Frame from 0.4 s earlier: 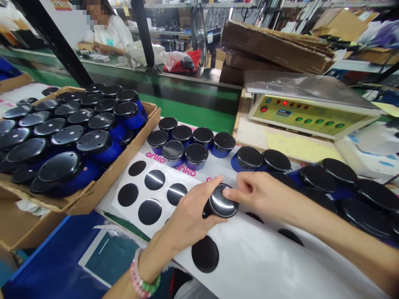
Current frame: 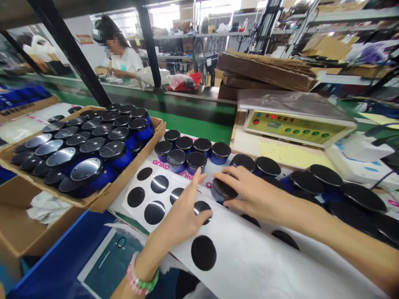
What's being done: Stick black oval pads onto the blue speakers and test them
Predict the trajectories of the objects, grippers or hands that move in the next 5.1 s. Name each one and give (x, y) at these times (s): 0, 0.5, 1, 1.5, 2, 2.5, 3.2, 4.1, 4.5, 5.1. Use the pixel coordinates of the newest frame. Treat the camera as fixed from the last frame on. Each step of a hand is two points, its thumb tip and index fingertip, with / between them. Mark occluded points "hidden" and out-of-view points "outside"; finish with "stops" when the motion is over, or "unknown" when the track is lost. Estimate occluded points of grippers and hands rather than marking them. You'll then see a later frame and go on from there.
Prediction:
blue speaker with black base: (224, 189) (239, 182) stops
black oval pad: (225, 187) (240, 179) stops
black oval pad: (203, 252) (200, 250) (239, 143) (222, 147) stops
black oval pad: (203, 212) (203, 212) (203, 212) (203, 212) (203, 212) (203, 212) (203, 212) (202, 210) (209, 135) (204, 144)
left hand: (208, 209)/(200, 170) (195, 197)/(197, 182) (216, 163)/(213, 140) (224, 160)/(214, 127) (223, 159)/(217, 128) (222, 159)/(219, 129) (224, 158)/(219, 131) (186, 186)/(186, 184) (198, 161)/(189, 151) (203, 149)/(194, 127)
right hand: (229, 201)/(213, 180) (210, 258)/(201, 253) (242, 137)/(244, 142) (224, 135)/(230, 144) (221, 138)/(229, 145) (223, 139)/(230, 145) (224, 138)/(227, 136) (205, 202)/(192, 210) (207, 129)/(214, 132) (204, 133)/(210, 137)

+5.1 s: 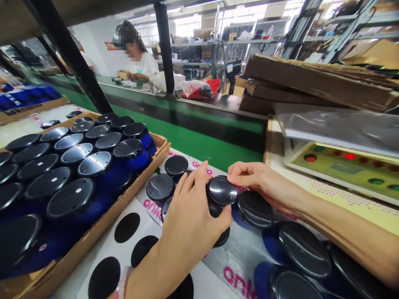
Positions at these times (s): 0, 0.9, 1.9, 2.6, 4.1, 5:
blue speaker with black base: (218, 233) (218, 233) (218, 233) (220, 233) (235, 262) hidden
black oval pad: hidden hidden outside (235, 229) (235, 260) hidden
left hand: (222, 203)/(209, 163) (223, 202)/(211, 165) (168, 257)/(175, 245) (233, 255)/(219, 209) (241, 277)/(220, 215) (152, 272)/(156, 241)
right hand: (226, 180)/(235, 183) (226, 180)/(235, 183) outside (245, 216)/(255, 229) (243, 231)/(255, 249) outside

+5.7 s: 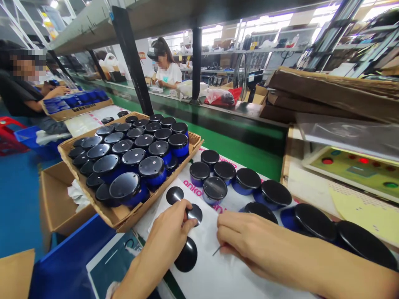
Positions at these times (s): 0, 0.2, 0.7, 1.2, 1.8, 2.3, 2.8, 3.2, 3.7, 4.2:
blue speaker with black base: (214, 191) (214, 191) (227, 204) (226, 205) (226, 204) (226, 201) stops
black oval pad: (218, 249) (233, 197) (228, 200) (227, 201) (228, 201) (227, 198) stops
black oval pad: (186, 254) (186, 254) (186, 254) (186, 254) (186, 254) (186, 254) (182, 266) (227, 162) (225, 169) (225, 170)
left hand: (193, 218)/(193, 210) (214, 206)/(201, 185) (229, 217)/(220, 194) (229, 217)/(220, 194) (229, 217)/(220, 195) (190, 205)/(191, 193) (176, 216)/(179, 210) (220, 183)/(215, 163) (226, 182)/(217, 159) (225, 181)/(218, 160)
right hand: (226, 241)/(229, 254) (233, 190)/(245, 198) (230, 186)/(242, 195) (232, 189)/(243, 199) (231, 190)/(242, 199) (209, 235)/(218, 236) (192, 266)/(185, 271) (229, 153)/(236, 157) (227, 160)/(232, 163) (228, 159)/(233, 164)

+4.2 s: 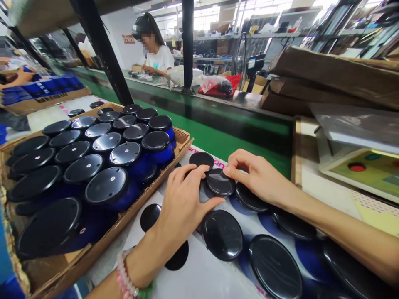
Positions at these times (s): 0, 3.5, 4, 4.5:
right hand: (224, 168)/(231, 174) (170, 261)/(182, 259) unknown

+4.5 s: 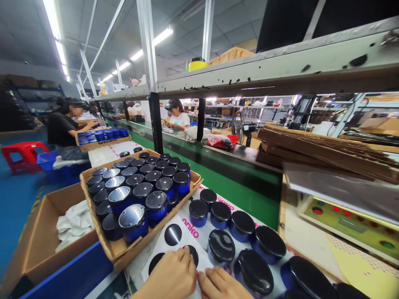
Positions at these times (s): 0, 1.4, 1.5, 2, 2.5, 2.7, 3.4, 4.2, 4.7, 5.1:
black oval pad: (191, 256) (210, 192) (209, 194) (209, 195) stops
black oval pad: (156, 264) (156, 264) (156, 264) (156, 264) (156, 264) (156, 264) (162, 263) (169, 261) (172, 267) (217, 202)
left hand: (193, 266)/(193, 264) (210, 204)/(203, 182) (209, 203)/(203, 183) (209, 202)/(204, 183) (209, 202)/(204, 183) (209, 202)/(204, 183) (209, 199)/(210, 188) (164, 292)/(139, 241) (166, 290)/(159, 232) (176, 265)/(174, 230)
right hand: (199, 280)/(197, 277) (213, 185)/(217, 191) (212, 186)/(217, 191) (211, 187)/(216, 192) (212, 188)/(216, 192) (212, 188)/(216, 192) (211, 185)/(214, 189) (156, 279)/(156, 256) (160, 273)/(156, 271) (203, 197)/(207, 200)

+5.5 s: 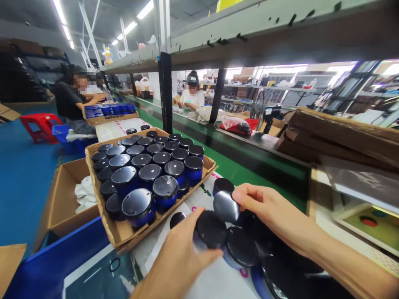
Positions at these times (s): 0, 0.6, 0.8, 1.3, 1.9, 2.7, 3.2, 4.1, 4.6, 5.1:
blue speaker with black base: (301, 252) (301, 252) (301, 252) (301, 252) (301, 252) (301, 252) (301, 252) (279, 179) (258, 169) (270, 164)
blue speaker with black base: (241, 248) (241, 248) (241, 248) (241, 248) (241, 248) (241, 248) (241, 248) (253, 202) (244, 164) (252, 157)
blue speaker with black base: (239, 209) (239, 209) (239, 209) (239, 209) (239, 209) (236, 208) (250, 180) (252, 173) hidden hidden
blue speaker with black base: (223, 187) (223, 187) (223, 187) (223, 187) (223, 187) (233, 186) (240, 185) (253, 162) stops
blue speaker with black base: (209, 231) (199, 264) (199, 264) (198, 262) (194, 261) (245, 187) (259, 170) (277, 143) stops
black oval pad: (303, 249) (303, 249) (303, 249) (303, 249) (303, 249) (303, 249) (303, 249) (281, 177) (260, 164) (272, 161)
black oval pad: (242, 245) (242, 245) (242, 245) (242, 245) (242, 245) (242, 245) (242, 245) (256, 197) (255, 174) (254, 153)
black oval pad: (240, 205) (240, 205) (240, 205) (240, 205) (240, 205) (238, 204) (251, 176) (252, 172) hidden hidden
black oval pad: (226, 207) (193, 256) (193, 257) (191, 255) (192, 257) (242, 179) (252, 164) (259, 141) stops
left hand: (215, 248)/(206, 208) (201, 287)/(192, 238) (203, 287)/(192, 238) (203, 285)/(192, 239) (203, 282)/(192, 238) (224, 195)/(245, 174) (244, 178)/(247, 159) (248, 215)/(257, 201) (247, 170)/(251, 160) (269, 226)/(280, 199)
right hand: (230, 196)/(238, 208) (200, 237)/(209, 241) (198, 236)/(208, 241) (199, 234)/(208, 245) (203, 242)/(206, 257) (242, 224)/(238, 193) (248, 183)/(249, 173) (275, 189)/(274, 173) (252, 175)/(259, 161) (380, 294)/(312, 225)

